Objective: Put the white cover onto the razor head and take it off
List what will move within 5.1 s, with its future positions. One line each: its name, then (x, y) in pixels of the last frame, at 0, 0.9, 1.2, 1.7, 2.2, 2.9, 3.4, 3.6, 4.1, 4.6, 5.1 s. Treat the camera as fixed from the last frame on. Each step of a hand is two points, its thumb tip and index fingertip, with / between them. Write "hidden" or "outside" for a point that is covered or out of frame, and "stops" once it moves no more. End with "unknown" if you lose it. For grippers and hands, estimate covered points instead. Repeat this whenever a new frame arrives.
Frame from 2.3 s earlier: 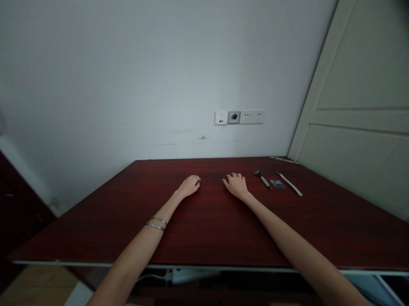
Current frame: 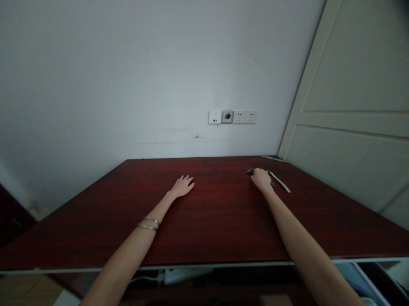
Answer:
grey and black razor handle: (252, 174) (243, 169) (226, 166) (217, 167) (197, 178) (195, 182) (197, 184) (197, 184) (196, 185) (196, 190) (196, 190)
clear razor cartridge case: (273, 183) (273, 183) (273, 183) (273, 183) (273, 183) (273, 183) (273, 183) (273, 183) (269, 181) (267, 180) (232, 180)
teal razor blade cartridge: (249, 171) (238, 159) (227, 154) (218, 157) (196, 167) (195, 176) (200, 178) (200, 178) (198, 179) hidden hidden
left hand: (194, 184)/(193, 178) (194, 177)/(195, 173) (211, 176)/(208, 172) (215, 177)/(213, 179) (198, 182)/(197, 187) (194, 189)/(193, 190) (198, 191)/(192, 192) (198, 191)/(193, 192) (200, 187)/(193, 190) (206, 176)/(203, 179) (220, 188)/(219, 176)
right hand: (255, 176)/(254, 175) (241, 169)/(242, 167) (224, 167)/(225, 163) (212, 171)/(214, 169) (231, 174)/(230, 168) (263, 177)/(259, 171) (280, 186)/(266, 174) (281, 186)/(265, 174) (279, 186)/(263, 176) (271, 184)/(265, 174) (237, 187)/(233, 173)

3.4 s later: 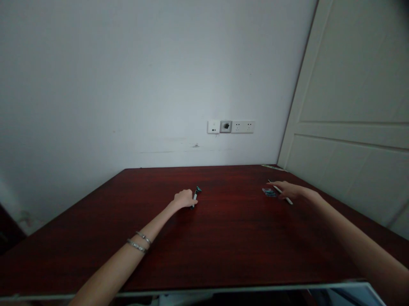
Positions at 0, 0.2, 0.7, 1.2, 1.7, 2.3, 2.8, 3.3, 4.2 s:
clear razor cartridge case: (269, 192) (269, 192) (269, 193) (267, 191) (231, 192) (217, 199) (207, 196) stops
white toothbrush: (281, 192) (281, 192) (281, 192) (281, 192) (281, 192) (281, 192) (281, 192) (280, 192) (269, 189)
left hand: (197, 203)/(191, 204) (197, 202)/(191, 204) (199, 199)/(192, 202) (206, 187)/(202, 190) (220, 200)/(219, 186) (215, 208)/(214, 196) (204, 203)/(204, 194) (207, 202)/(204, 192) (196, 194)/(193, 195)
right hand: (281, 197)/(267, 185) (282, 197)/(266, 184) (280, 197)/(264, 187) (272, 195)/(265, 184) (237, 199)/(233, 184) (223, 207)/(219, 192) (242, 192)/(237, 183) (275, 189)/(281, 190) (268, 190)/(270, 191)

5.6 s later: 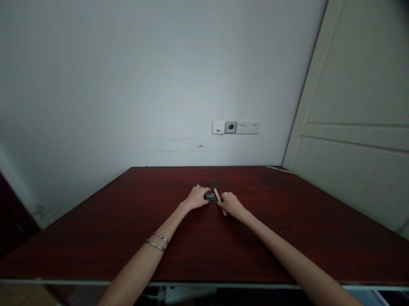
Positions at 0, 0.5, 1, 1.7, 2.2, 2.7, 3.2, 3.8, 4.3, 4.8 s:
left hand: (208, 201)/(211, 192) (208, 202)/(211, 191) (191, 184)/(192, 181) (183, 188)/(177, 182) stops
right hand: (219, 202)/(221, 202) (219, 204)/(222, 204) (222, 194)/(226, 195) (235, 189)/(235, 186) (236, 190)/(236, 188) (237, 189)/(236, 184) (214, 203)/(210, 185) (213, 203)/(209, 187) (214, 198)/(212, 182) (233, 189)/(233, 185)

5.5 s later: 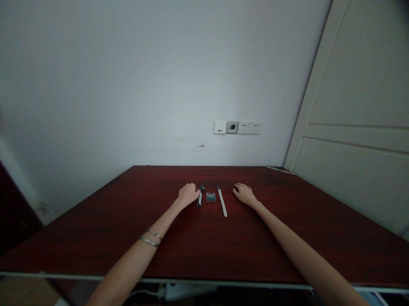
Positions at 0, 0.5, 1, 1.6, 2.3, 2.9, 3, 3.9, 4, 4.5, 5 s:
grey and black razor handle: (200, 198) (202, 192) (204, 185) (215, 184) (221, 185) (223, 186) (221, 188) (218, 197) (218, 197) (221, 197) (221, 196)
teal razor blade cartridge: (203, 188) (204, 187) (208, 177) (221, 172) (222, 171) (221, 172) (219, 175) (214, 183) (214, 183) (212, 183) (202, 184)
left hand: (198, 190)/(194, 192) (203, 197)/(199, 199) (205, 189)/(201, 192) (215, 189)/(211, 192) (209, 183)/(206, 194) (201, 171)/(205, 172) (204, 172)/(209, 171) (210, 172)/(221, 175) (210, 172)/(222, 175) (211, 173)/(223, 176) (203, 173)/(211, 177)
right hand: (234, 189)/(234, 185) (234, 188)/(233, 186) (233, 181)/(229, 179) (216, 181)/(211, 179) (220, 179)/(219, 181) (218, 180)/(222, 182) (217, 181)/(220, 184) (214, 185)/(213, 193) (214, 185)/(214, 193) (216, 184)/(216, 193) (217, 182)/(216, 191)

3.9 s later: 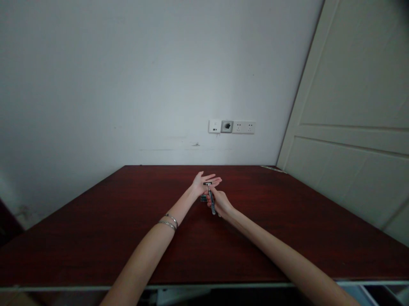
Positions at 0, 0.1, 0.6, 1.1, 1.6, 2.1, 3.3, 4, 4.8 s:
grey and black razor handle: (212, 198) (212, 198) (214, 198) (215, 196) (214, 197) (214, 197) (212, 179) (204, 178) (203, 179)
teal razor blade cartridge: (208, 184) (208, 184) (206, 184) (196, 185) hidden hidden hidden hidden hidden
left hand: (204, 172)/(215, 175) (204, 172)/(216, 176) (205, 173)/(217, 176) (197, 174)/(205, 177) (187, 175)/(193, 181) (187, 173)/(194, 181) (210, 184)/(210, 182) (210, 179)/(208, 181) (208, 181)/(206, 183)
right hand: (208, 185)/(207, 194) (208, 185)/(208, 193) (209, 185)/(210, 193) (211, 183)/(210, 192) (210, 184)/(208, 194) (209, 185)/(208, 194) (209, 173)/(209, 174) (218, 178)/(216, 179) (214, 197)/(216, 194)

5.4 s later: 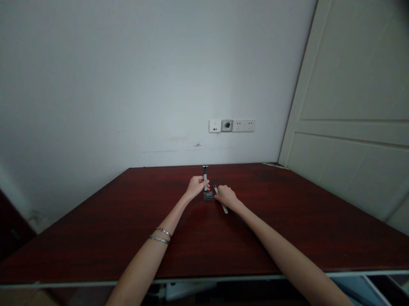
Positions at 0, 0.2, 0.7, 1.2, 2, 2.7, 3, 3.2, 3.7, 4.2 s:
white toothbrush: (220, 199) (221, 197) (230, 164) (221, 167) (219, 167) (228, 167) (229, 170) (225, 168) (217, 170) (220, 170)
right hand: (218, 196)/(217, 193) (219, 194)/(219, 192) (229, 170)/(223, 166) (226, 174)/(216, 169) (225, 171)/(212, 169) (231, 172)/(219, 169) (230, 174)/(218, 171) stops

